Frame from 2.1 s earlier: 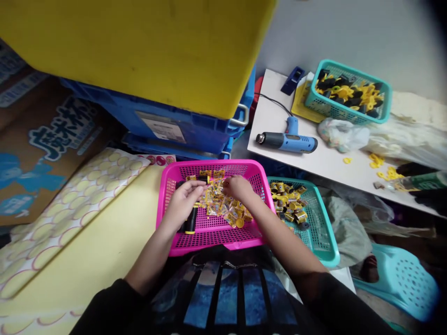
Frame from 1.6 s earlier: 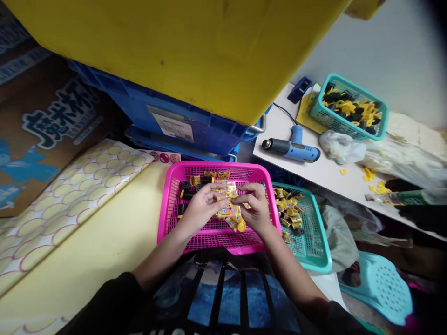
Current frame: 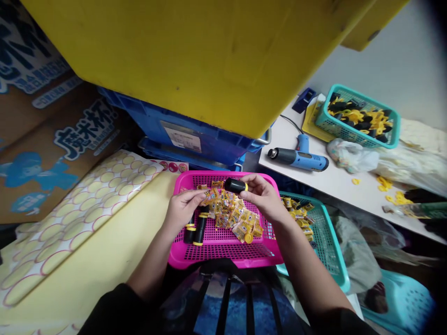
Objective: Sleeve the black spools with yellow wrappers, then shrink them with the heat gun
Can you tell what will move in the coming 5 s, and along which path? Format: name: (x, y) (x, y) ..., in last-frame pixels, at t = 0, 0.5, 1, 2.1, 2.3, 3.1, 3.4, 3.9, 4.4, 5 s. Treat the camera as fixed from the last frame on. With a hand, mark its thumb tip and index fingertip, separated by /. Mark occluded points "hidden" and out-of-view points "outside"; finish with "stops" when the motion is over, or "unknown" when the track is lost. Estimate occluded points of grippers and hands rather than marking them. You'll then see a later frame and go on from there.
yellow printed wrapper: (209, 196) (225, 203) (229, 210) (239, 218) (241, 219) (243, 218) (261, 219) hidden hidden hidden
black spool with yellow cap: (235, 186) (238, 202) (236, 209) (241, 219) (243, 220) (245, 219) (263, 219) hidden hidden hidden
yellow printed wrapper: hidden hidden hidden hidden hidden hidden hidden hidden (229, 195) (200, 184)
left hand: (205, 194)/(208, 191) (220, 202)/(222, 197) (242, 216)/(237, 203) (253, 226)/(248, 212) (253, 229)/(249, 216) (255, 225)/(250, 214) (258, 213)/(251, 198) (216, 190)/(215, 187) (223, 199)/(219, 192) (198, 183)/(193, 181)
right hand: (241, 195)/(240, 182) (241, 211)/(240, 198) (248, 204)/(232, 195) (255, 216)/(235, 206) (256, 218)/(236, 207) (256, 217)/(242, 203) (268, 227)/(270, 213) (237, 198)/(240, 199) (232, 194)/(231, 203) (215, 176)/(212, 187)

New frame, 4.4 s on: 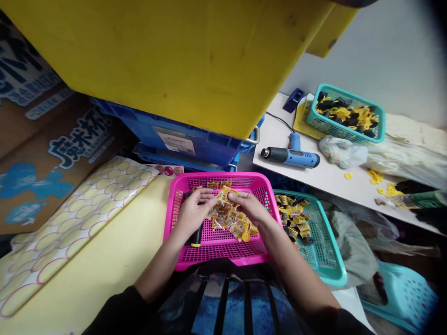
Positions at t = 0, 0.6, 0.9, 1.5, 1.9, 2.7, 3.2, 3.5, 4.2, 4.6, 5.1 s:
yellow printed wrapper: (224, 195) (194, 185) (185, 187) (207, 202) (218, 205) (221, 209) (223, 210) (227, 214) (227, 215) (228, 217) (234, 217)
black spool with yellow cap: hidden hidden hidden (230, 194) (228, 204) (225, 210) (227, 211) (230, 213) (230, 215) (231, 217) (236, 218)
left hand: (217, 199)/(213, 192) (191, 185)/(187, 182) (181, 184)/(179, 183) (204, 199)/(206, 195) (211, 202)/(214, 197) (236, 215)/(232, 201) (235, 215)/(232, 203) (223, 211)/(227, 203) (240, 221)/(236, 209) (240, 224)/(236, 212) (247, 224)/(243, 211)
right hand: (226, 194)/(226, 203) (208, 177)/(206, 188) (199, 205)/(201, 196) (237, 195)/(234, 184) (233, 207)/(231, 199) (236, 208)/(226, 203) (248, 206)/(232, 200) (238, 219)/(232, 204) (243, 211)/(224, 202) (245, 216)/(227, 205) (249, 212)/(229, 207)

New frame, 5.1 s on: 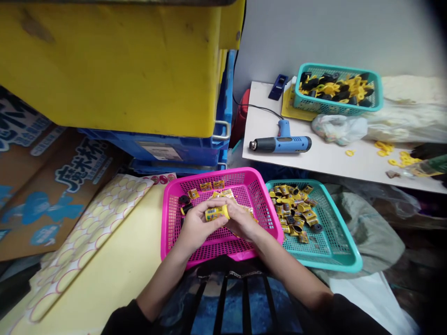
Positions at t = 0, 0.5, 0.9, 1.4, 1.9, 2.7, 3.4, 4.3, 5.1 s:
yellow printed wrapper: (215, 213) (218, 208) (253, 208) hidden hidden hidden hidden hidden hidden
black spool with yellow cap: (218, 213) (221, 208) (255, 208) hidden hidden hidden hidden hidden hidden
yellow printed wrapper: hidden hidden hidden hidden hidden (217, 192) (201, 191) hidden hidden
left hand: (228, 217)/(224, 206) (223, 206)/(224, 199) (236, 217)/(235, 199) (187, 193)/(189, 189) (198, 196)/(200, 194) (215, 197)/(212, 189) (200, 194)/(194, 185) (190, 195)/(191, 191) (217, 200)/(214, 190)
right hand: (227, 206)/(213, 205) (233, 193)/(212, 203) (259, 216)/(260, 200) (220, 201)/(222, 199) (225, 197)/(227, 193) (218, 205)/(215, 191) (201, 196)/(209, 204) (215, 196)/(217, 197) (221, 200)/(226, 207)

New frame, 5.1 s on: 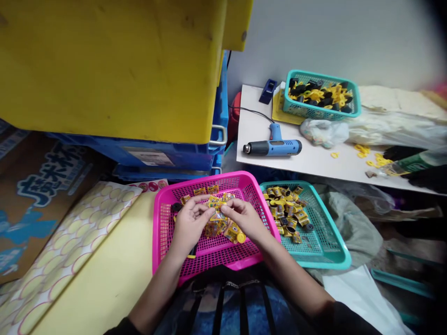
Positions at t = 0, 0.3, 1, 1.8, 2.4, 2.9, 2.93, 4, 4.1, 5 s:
yellow printed wrapper: hidden hidden (204, 212) (202, 216) (179, 201) (196, 213) (196, 213) (227, 213) (227, 215) (234, 218)
black spool with yellow cap: (199, 218) (199, 218) hidden hidden hidden (208, 202) (207, 202) (237, 212) (237, 213) (242, 217)
left hand: (214, 209)/(211, 198) (194, 202)/(190, 195) (192, 205)/(192, 201) (203, 221)/(198, 195) (176, 201)/(175, 199) (194, 210)/(196, 206) (194, 210)/(197, 206) (238, 217)/(233, 205) (239, 218)/(233, 206) (245, 222)/(243, 211)
right hand: (219, 209)/(223, 215) (225, 200)/(229, 207) (210, 206)/(209, 209) (205, 215)/(205, 204) (202, 224)/(196, 224) (214, 203)/(214, 194) (214, 203)/(214, 195) (243, 207)/(227, 207) (243, 209)/(229, 209) (246, 217)/(232, 205)

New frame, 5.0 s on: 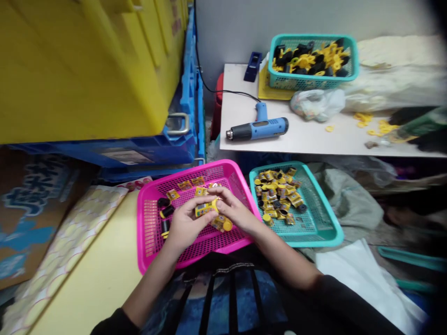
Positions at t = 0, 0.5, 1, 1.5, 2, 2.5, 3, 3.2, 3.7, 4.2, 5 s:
yellow printed wrapper: hidden hidden hidden hidden (191, 209) (178, 204) (160, 202) (164, 203) (182, 208) (192, 209) (190, 213)
black spool with yellow cap: (180, 228) (180, 228) (180, 228) (180, 228) (180, 228) (180, 228) (178, 226) (185, 195) (190, 201) (199, 205) (196, 210)
left hand: (216, 212)/(215, 201) (174, 196)/(176, 189) (166, 207)/(171, 201) (163, 207)/(168, 206) (168, 203)/(172, 205) (175, 206)/(170, 199) (152, 202)/(157, 200) (156, 207)/(163, 203) (174, 207)/(179, 201) (199, 210)/(197, 200) (201, 218)/(197, 203)
right hand: (213, 208)/(205, 197) (248, 193)/(247, 182) (211, 186)/(215, 185) (190, 207)/(190, 206) (188, 203)/(189, 204) (172, 206)/(177, 197) (181, 226)/(174, 226) (184, 204)/(182, 192) (191, 203)/(191, 196) (204, 194)/(191, 197) (206, 202)/(189, 203)

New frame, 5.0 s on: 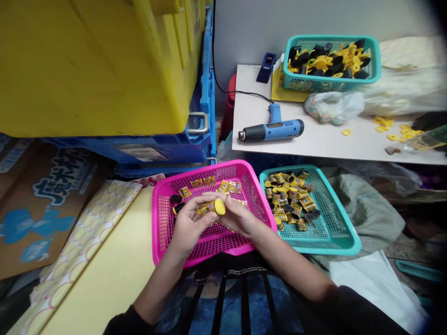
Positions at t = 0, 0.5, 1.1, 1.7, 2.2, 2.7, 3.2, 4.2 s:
yellow printed wrapper: (207, 209) (210, 212) (226, 214) (219, 223) (274, 195) hidden hidden hidden
black spool with yellow cap: (213, 207) (214, 211) (229, 213) (222, 223) (276, 196) hidden hidden hidden
yellow printed wrapper: hidden hidden hidden hidden hidden hidden (222, 194) (204, 189)
left hand: (219, 215)/(215, 201) (225, 213)/(223, 203) (225, 220)/(223, 206) (226, 231)/(224, 216) (218, 216)/(221, 204) (212, 232)/(217, 232) (205, 219)/(210, 225) (200, 192)/(197, 183)
right hand: (225, 200)/(206, 200) (222, 205)/(210, 200) (228, 228)/(233, 205) (229, 235)/(229, 218) (272, 202)/(277, 185) (228, 211)/(216, 192) (222, 191)/(224, 197) (206, 192)/(210, 194)

